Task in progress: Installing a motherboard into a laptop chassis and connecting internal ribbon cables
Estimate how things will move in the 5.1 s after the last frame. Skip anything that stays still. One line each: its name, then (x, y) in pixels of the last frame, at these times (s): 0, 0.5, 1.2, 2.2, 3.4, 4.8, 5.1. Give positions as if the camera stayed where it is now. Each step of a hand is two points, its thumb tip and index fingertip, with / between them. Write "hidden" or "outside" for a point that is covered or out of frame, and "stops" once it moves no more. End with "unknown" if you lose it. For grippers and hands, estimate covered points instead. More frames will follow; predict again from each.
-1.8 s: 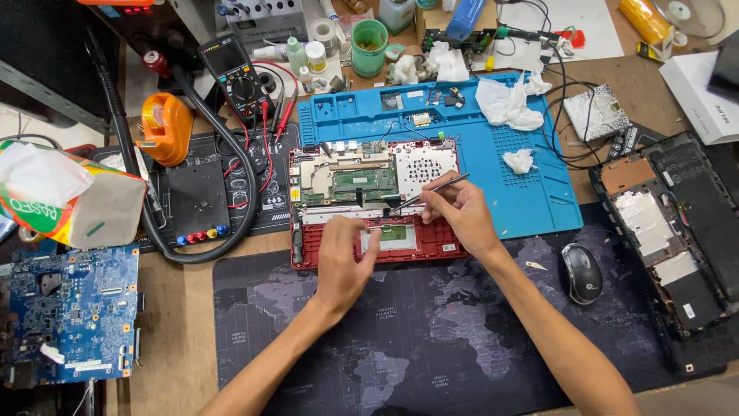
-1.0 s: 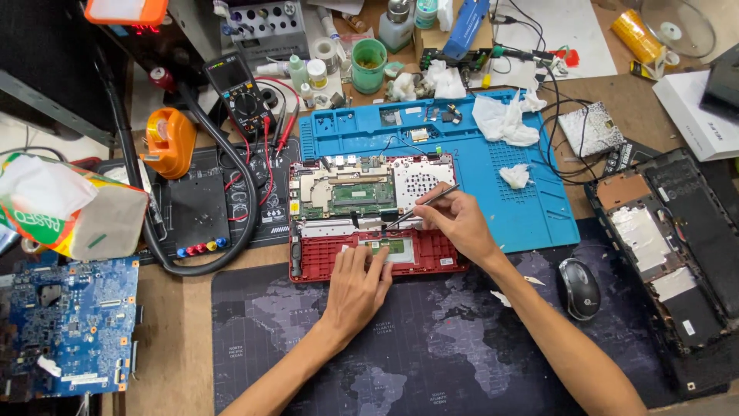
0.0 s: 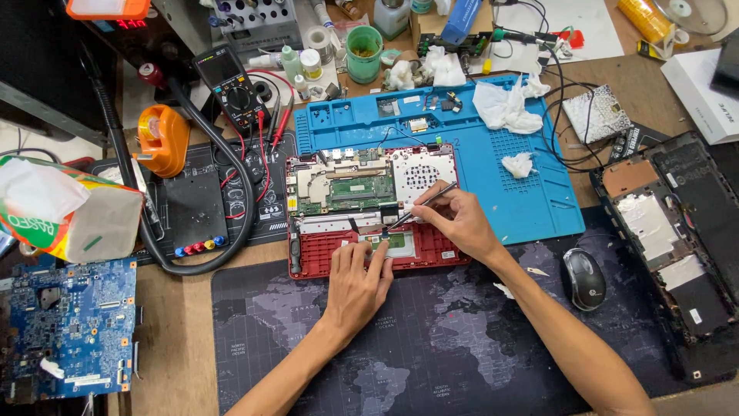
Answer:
metal tweezers: (423, 206) (422, 206) (423, 206) (431, 197) (421, 176) (377, 213) (372, 219)
left hand: (388, 259)/(385, 244) (388, 259)/(385, 242) (388, 259)/(386, 239) (390, 260)/(387, 238) (364, 235)/(368, 232) (342, 198)/(344, 198) (349, 202)/(346, 200)
right hand: (414, 208)/(412, 202) (414, 210)/(412, 206) (414, 209)/(411, 207) (427, 198)/(426, 196) (435, 191)/(421, 170) (408, 215)/(380, 211) (394, 227)/(385, 223)

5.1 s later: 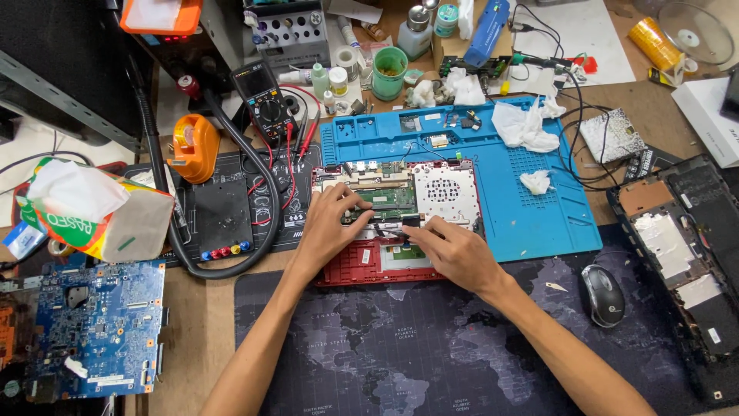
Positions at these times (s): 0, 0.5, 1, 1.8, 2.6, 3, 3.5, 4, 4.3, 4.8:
left hand: (372, 213)/(369, 211) (377, 218)/(369, 211) (370, 217)/(370, 209) (364, 235)/(369, 218) (364, 239)/(375, 225) stops

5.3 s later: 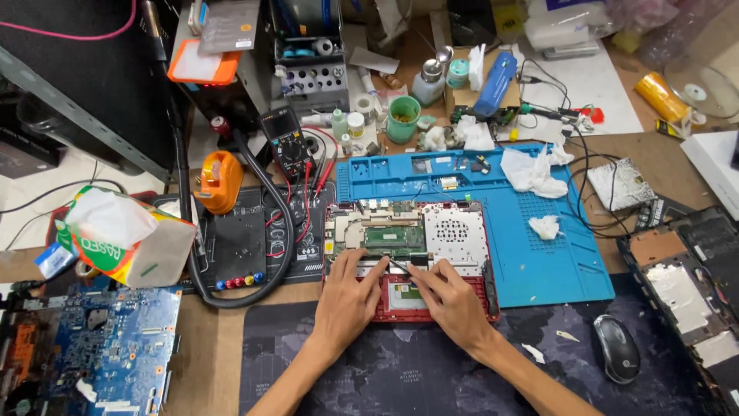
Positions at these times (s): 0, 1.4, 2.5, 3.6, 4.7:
metal tweezers: (404, 269) (406, 271) (458, 265) (450, 260) (441, 272)
left hand: (376, 279)/(384, 258) (374, 280)/(387, 257) (406, 274)/(414, 261) stops
right hand: (415, 285)/(408, 263) (417, 281)/(408, 272) (478, 275)/(469, 268) (468, 266)/(456, 262) (458, 279)/(451, 270)

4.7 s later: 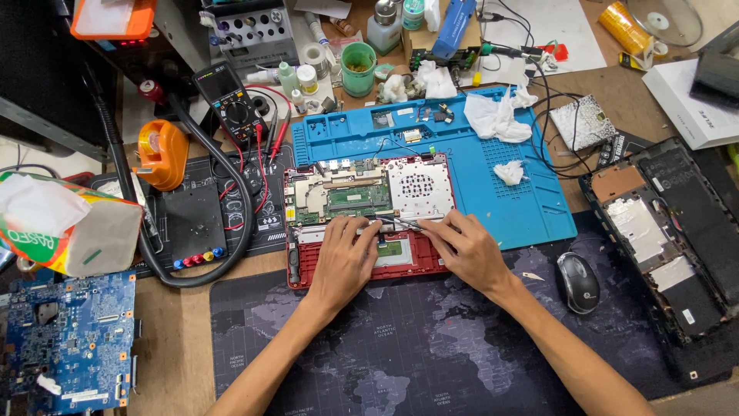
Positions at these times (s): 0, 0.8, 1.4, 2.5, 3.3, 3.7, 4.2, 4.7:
left hand: (373, 238)/(380, 224) (374, 239)/(380, 224) (375, 244)/(386, 227) (380, 247)/(385, 219) (382, 241)/(381, 213) (378, 237)/(376, 217) (382, 229)/(376, 220) (390, 223)/(374, 222)

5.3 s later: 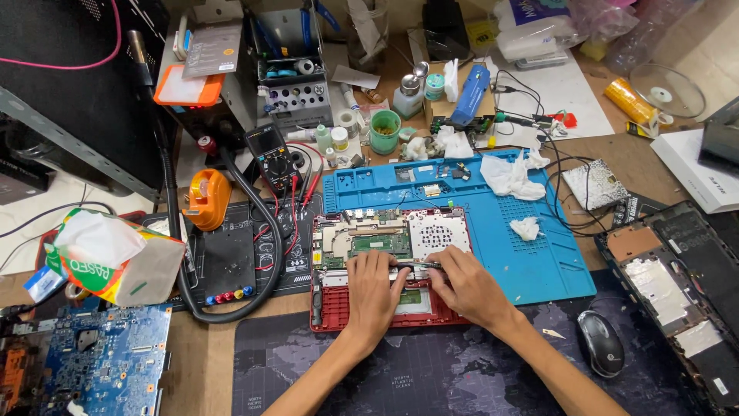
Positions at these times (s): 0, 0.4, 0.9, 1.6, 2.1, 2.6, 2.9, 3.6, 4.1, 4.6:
metal tweezers: (420, 265) (415, 267) (416, 271) (417, 265) (419, 264) (411, 291) stops
left hand: (409, 270)/(394, 269) (407, 272)/(395, 268) (407, 272)/(395, 269) (407, 269)/(395, 268) (406, 264)/(396, 268) (405, 262)/(396, 267) (400, 265)/(395, 268) stops
right hand: (426, 270)/(427, 260) (421, 273)/(420, 265) (421, 279)/(418, 268) (424, 271)/(421, 262) (420, 270)/(418, 262) (411, 295)/(405, 277) stops

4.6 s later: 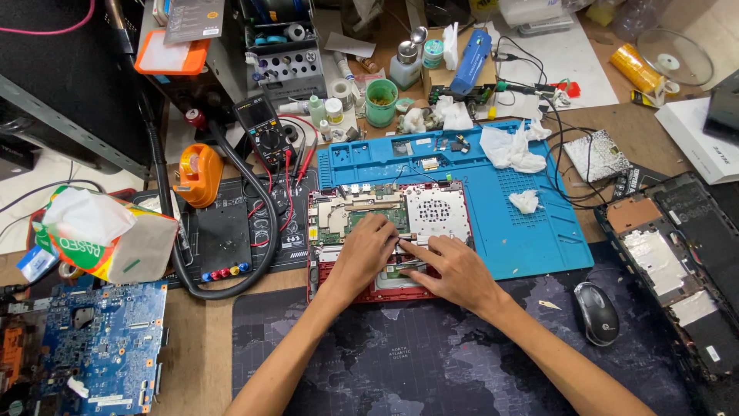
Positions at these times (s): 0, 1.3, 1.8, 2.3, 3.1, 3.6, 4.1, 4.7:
metal tweezers: (409, 265) (413, 253) (409, 249) (409, 246) (348, 246) (337, 247) stops
left hand: (395, 239)/(395, 238) (392, 241)/(394, 241) (391, 243)/(395, 239) (391, 247)/(396, 239) (297, 247)/(312, 237) (299, 251)/(315, 247) stops
right hand: (407, 270)/(403, 247) (423, 249)/(417, 236) (424, 249)/(419, 238) (419, 246)/(418, 236) (384, 248)/(368, 239) (375, 248)/(348, 241) (374, 249)/(348, 244) (360, 265)/(341, 252)

